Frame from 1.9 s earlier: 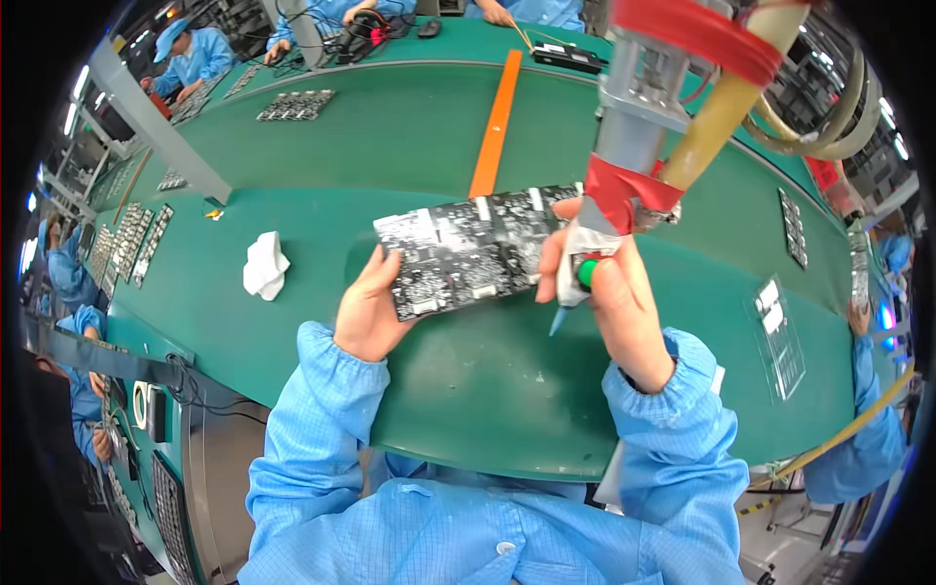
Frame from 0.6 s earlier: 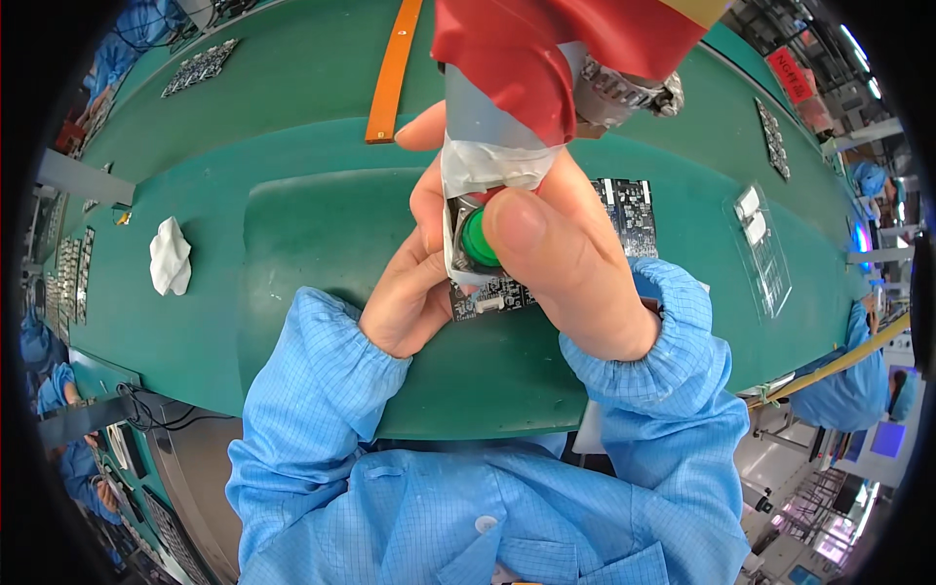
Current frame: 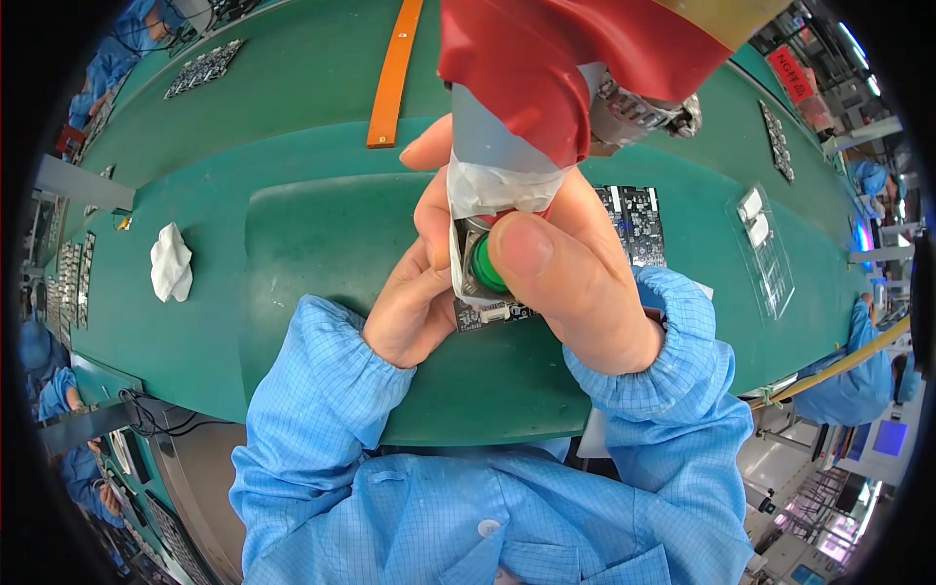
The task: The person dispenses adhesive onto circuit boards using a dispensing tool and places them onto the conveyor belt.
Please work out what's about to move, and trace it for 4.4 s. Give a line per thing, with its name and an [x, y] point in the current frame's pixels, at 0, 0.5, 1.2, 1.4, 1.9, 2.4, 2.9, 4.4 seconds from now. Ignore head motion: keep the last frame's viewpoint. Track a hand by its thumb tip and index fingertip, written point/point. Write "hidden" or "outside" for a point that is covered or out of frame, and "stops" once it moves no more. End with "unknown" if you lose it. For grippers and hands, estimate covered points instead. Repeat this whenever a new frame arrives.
adhesive dispensing tool with red tape and green button: [510, 142] [520, 155] [628, 127] [624, 112] [622, 118] [607, 108] [652, 105] [652, 85]
black circuit board panel: [553, 257] [558, 263] [558, 249] [563, 240] [564, 232] [157, 74] outside [161, 154]
left hand: [458, 253]/[482, 228] [456, 254]/[483, 225] [480, 241]/[499, 210] [484, 231]/[499, 204] [475, 231]/[488, 202] [109, 167]/[115, 137] outside [137, 225]/[135, 197]
right hand: [550, 231]/[421, 158] [571, 253]/[427, 169] [675, 215]/[509, 162] [681, 194]/[516, 147] [660, 207]/[522, 161] [624, 193]/[506, 148] [657, 161]/[530, 145] [661, 144]/[542, 131]

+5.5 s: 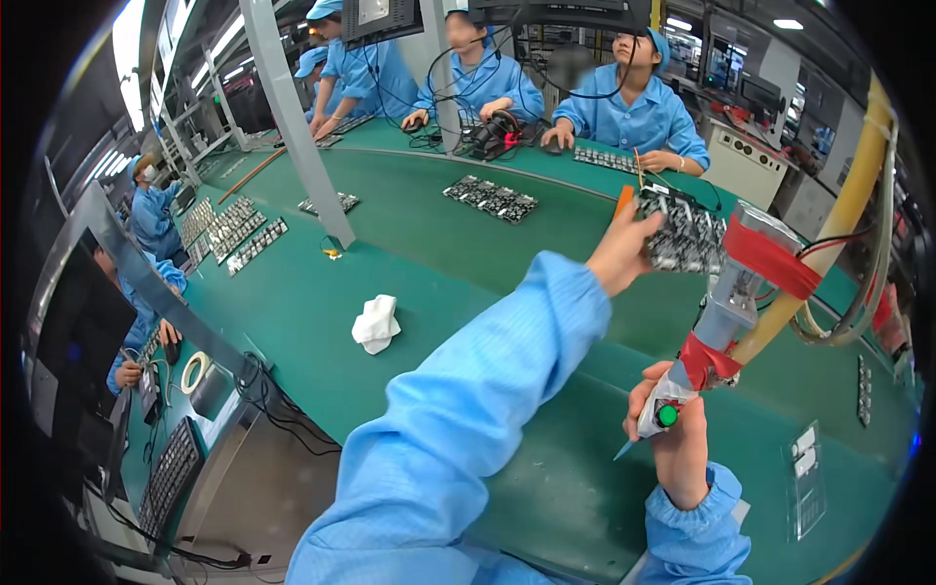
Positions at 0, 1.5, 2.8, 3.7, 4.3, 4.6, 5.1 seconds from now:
adhesive dispensing tool with red tape and green button: [706, 360] [676, 377] [703, 360] [676, 365] stops
black circuit board panel: [693, 237] [651, 433] [615, 419] [617, 428] [620, 432] [618, 433] [611, 426]
left hand: [659, 216]/[657, 198] [600, 404]/[612, 391] [570, 400]/[586, 386] [565, 399]/[584, 385] [567, 400]/[583, 388] [568, 402]/[582, 389] [553, 388]/[568, 376]
right hand: [703, 398]/[651, 373] [664, 405]/[648, 361] [699, 399]/[649, 370] [676, 395]/[646, 355] [679, 399]/[632, 362] [699, 402]/[631, 362] [680, 397]/[638, 362]

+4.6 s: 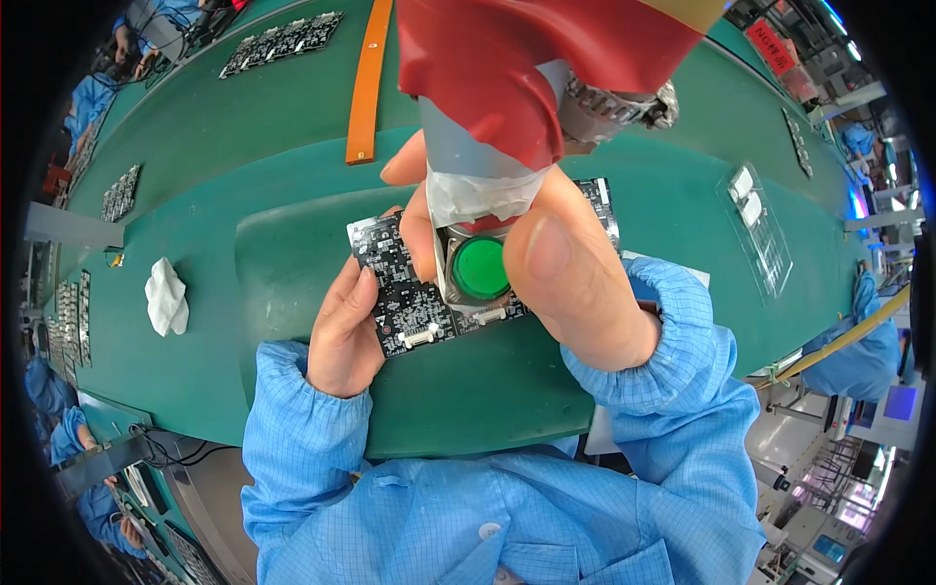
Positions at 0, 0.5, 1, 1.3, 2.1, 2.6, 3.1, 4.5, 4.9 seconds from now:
adhesive dispensing tool with red tape and green button: [487, 146] [494, 137] [480, 115] [597, 117] [505, 126] [497, 120] [494, 110] [526, 98] [536, 101]
black circuit board panel: [480, 265] [467, 255] [444, 232] [363, 317] [426, 284] [425, 280] [424, 277] [406, 267] [397, 274]
left hand: [370, 265]/[397, 224] [331, 262]/[366, 218] [329, 253]/[369, 213] [363, 271]/[390, 228] [283, 282]/[325, 237] unknown
right hand: [615, 233]/[393, 165] [536, 220]/[415, 154] [551, 164]/[415, 151] [617, 187]/[463, 166] [489, 239]/[420, 127] [479, 236]/[408, 128] [522, 206]/[413, 102] [563, 186]/[432, 90] [544, 190]/[445, 98]

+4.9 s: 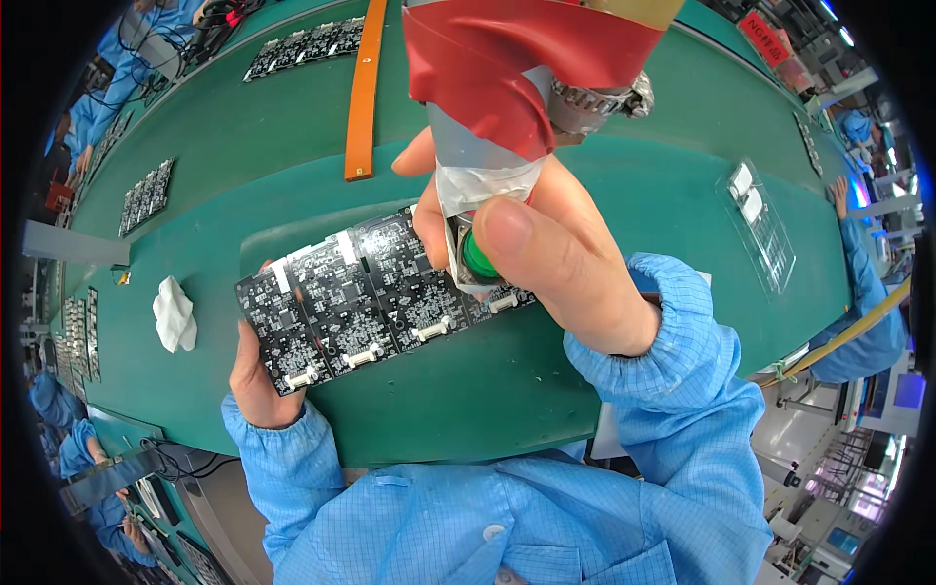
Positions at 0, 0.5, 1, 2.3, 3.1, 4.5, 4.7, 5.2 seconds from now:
adhesive dispensing tool with red tape and green button: [490, 137] [497, 129] [524, 122] [565, 47] [611, 51] [576, 33] [594, 24] [571, 43]
black circuit board panel: [392, 288] [394, 287] hidden [521, 45] [594, 42] stops
black circuit board panel: [304, 47] [304, 47] [304, 47] [304, 47] [310, 46] [266, 312] [259, 318] [259, 318]
crumpled white cloth: [174, 314] [174, 314] [174, 314] [174, 314] [174, 314] [174, 314] [161, 311] [123, 357]
right hand: [487, 226]/[416, 135] [522, 207]/[423, 118] [531, 197]/[445, 117] [579, 88]/[478, 106] [623, 78]/[528, 92] [585, 76]/[499, 89] [594, 70]/[503, 81] [583, 87]/[489, 96]

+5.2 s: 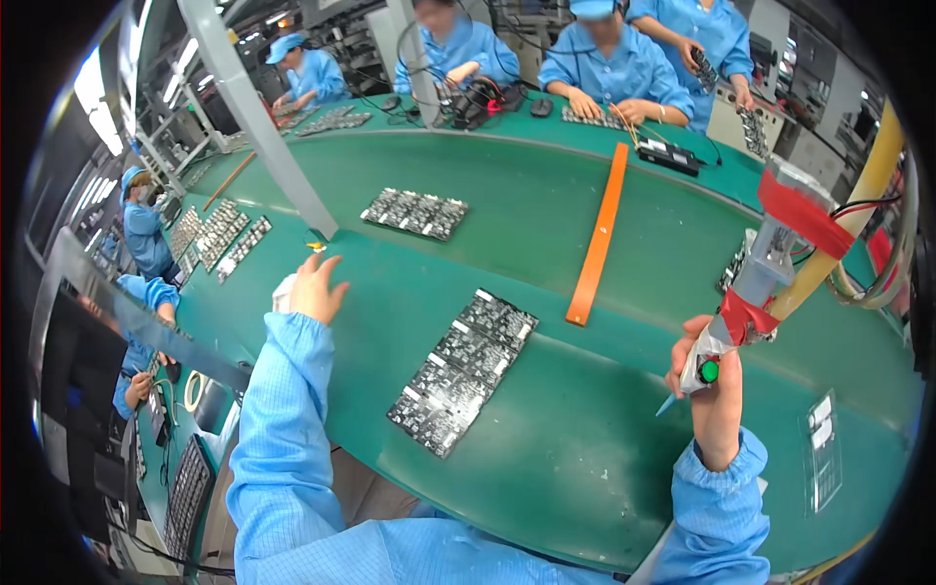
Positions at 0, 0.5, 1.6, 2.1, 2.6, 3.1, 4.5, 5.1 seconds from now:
adhesive dispensing tool with red tape and green button: [743, 317] [733, 319] [724, 284] [713, 284] [710, 279] [695, 303] [659, 369] [661, 369]
black circuit board panel: [464, 371] [462, 365] hidden [358, 331] stops
black circuit board panel: [414, 214] [414, 214] [427, 206] [382, 158] [477, 391] [472, 411] [656, 429] [656, 429]
left hand: [344, 288]/[336, 259] [425, 386]/[412, 370] [448, 212]/[433, 209] [324, 120]/[330, 109] [348, 365]/[351, 349] [380, 403]/[388, 366] [592, 396]/[618, 396] [596, 396]/[620, 397]
right hand: [739, 348]/[693, 327] [724, 351]/[687, 327] [725, 311]/[677, 299] [719, 322]/[675, 302] [712, 319]/[670, 301] [696, 344]/[657, 318] [669, 413]/[608, 363] [677, 414]/[610, 360]

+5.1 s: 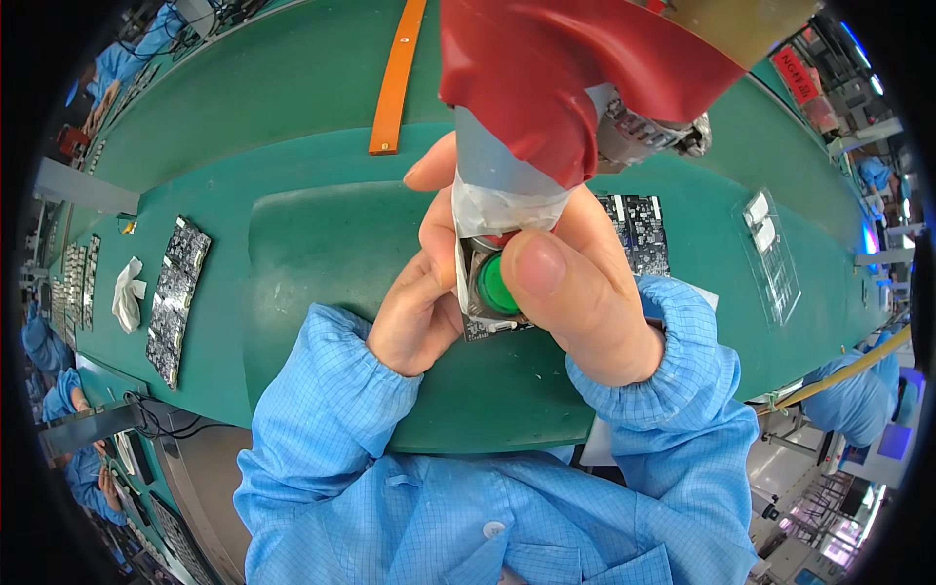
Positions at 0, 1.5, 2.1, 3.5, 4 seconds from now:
adhesive dispensing tool with red tape and green button: [519, 155] [538, 119] [521, 128] [533, 129] [530, 127]
black circuit board panel: [563, 265] [514, 259] [498, 262] [477, 260] [451, 258]
left hand: [455, 242]/[497, 230] [408, 245]/[440, 215] [378, 248]/[418, 212] [343, 239]/[391, 217] [319, 246]/[365, 220]
right hand: [597, 253]/[425, 179] [678, 191]/[446, 147] [596, 211]/[429, 155] [574, 195]/[438, 147] [674, 185]/[443, 140]

